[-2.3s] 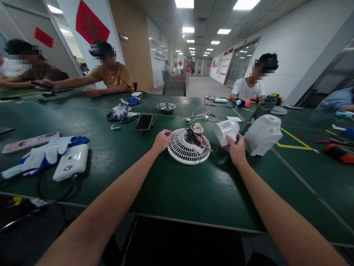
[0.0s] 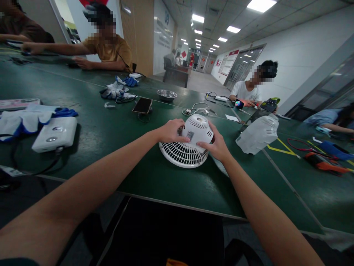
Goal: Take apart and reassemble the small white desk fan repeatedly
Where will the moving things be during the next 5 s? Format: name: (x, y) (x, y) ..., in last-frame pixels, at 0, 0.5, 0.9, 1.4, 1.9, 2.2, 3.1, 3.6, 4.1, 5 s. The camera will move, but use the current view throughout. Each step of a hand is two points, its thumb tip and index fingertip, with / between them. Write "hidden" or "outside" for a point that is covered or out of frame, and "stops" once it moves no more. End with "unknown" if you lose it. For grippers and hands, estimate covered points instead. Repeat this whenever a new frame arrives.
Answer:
white round fan grille with motor: (184, 151) (184, 149) (188, 150) (188, 150) (188, 150) (188, 150) (192, 131) (197, 126) (198, 130) (193, 127)
white vented motor cover: (197, 132) (201, 131) (202, 127) (199, 129) (200, 129) (201, 128) (215, 119) (213, 128) (236, 125) (240, 137)
left hand: (189, 140)/(188, 130) (187, 138)/(189, 128) (192, 146)/(195, 111) (192, 145)/(196, 117) (191, 145)/(197, 116) (192, 145)/(197, 114) (170, 109)/(179, 115) (184, 123)/(183, 123) (187, 126)/(185, 126) (182, 126)/(181, 124)
right hand: (198, 143)/(206, 120) (199, 142)/(207, 120) (199, 144)/(208, 120) (201, 145)/(207, 120) (202, 145)/(207, 120) (198, 144)/(208, 119) (210, 135)/(217, 123) (214, 129)/(204, 132) (222, 132)/(234, 122) (245, 139)/(260, 138)

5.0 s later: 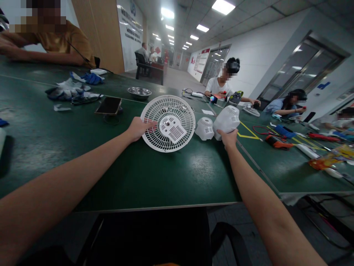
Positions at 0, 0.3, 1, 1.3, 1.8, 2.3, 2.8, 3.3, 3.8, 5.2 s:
white vented motor cover: (231, 115) (241, 111) (237, 106) (237, 111) (238, 110) (235, 107) (204, 115) (200, 124) stops
stack of white motor covers: (225, 123) (231, 119) (226, 117) (228, 122) stops
left hand: (157, 124)/(155, 123) (157, 123)/(156, 122) (157, 123)/(156, 122) (157, 123)/(156, 122) (157, 123)/(156, 122) (157, 123)/(156, 122) (158, 123)/(156, 122) (158, 123)/(157, 121) (158, 123)/(157, 122) (140, 108)/(153, 116)
right hand: (219, 130)/(231, 128) (223, 124)/(236, 125) (221, 123)/(233, 121) (225, 125)/(235, 124) (230, 122)/(241, 120) (229, 121)/(249, 113) (203, 126)/(214, 117) (196, 132)/(205, 127) (213, 120)/(213, 126) unknown

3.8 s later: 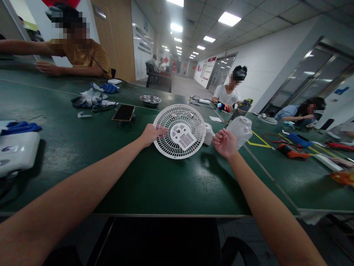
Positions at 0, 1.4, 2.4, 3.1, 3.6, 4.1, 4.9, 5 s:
white round fan grille with motor: (179, 132) hidden (175, 143) stops
white vented motor cover: (209, 134) (209, 134) (205, 132) (201, 127) (198, 120) (206, 117) (186, 127) (187, 126)
left hand: (168, 130)/(167, 128) (153, 115)/(164, 123) (164, 128)/(168, 128) (165, 127)/(166, 125) stops

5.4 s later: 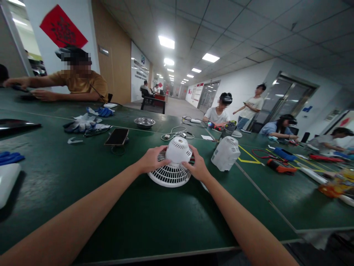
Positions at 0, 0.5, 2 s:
left hand: (170, 161)/(170, 146) (169, 165)/(169, 149) (170, 167)/(170, 155)
right hand: (184, 162)/(188, 144) (184, 163)/(187, 145) (179, 166)/(182, 152)

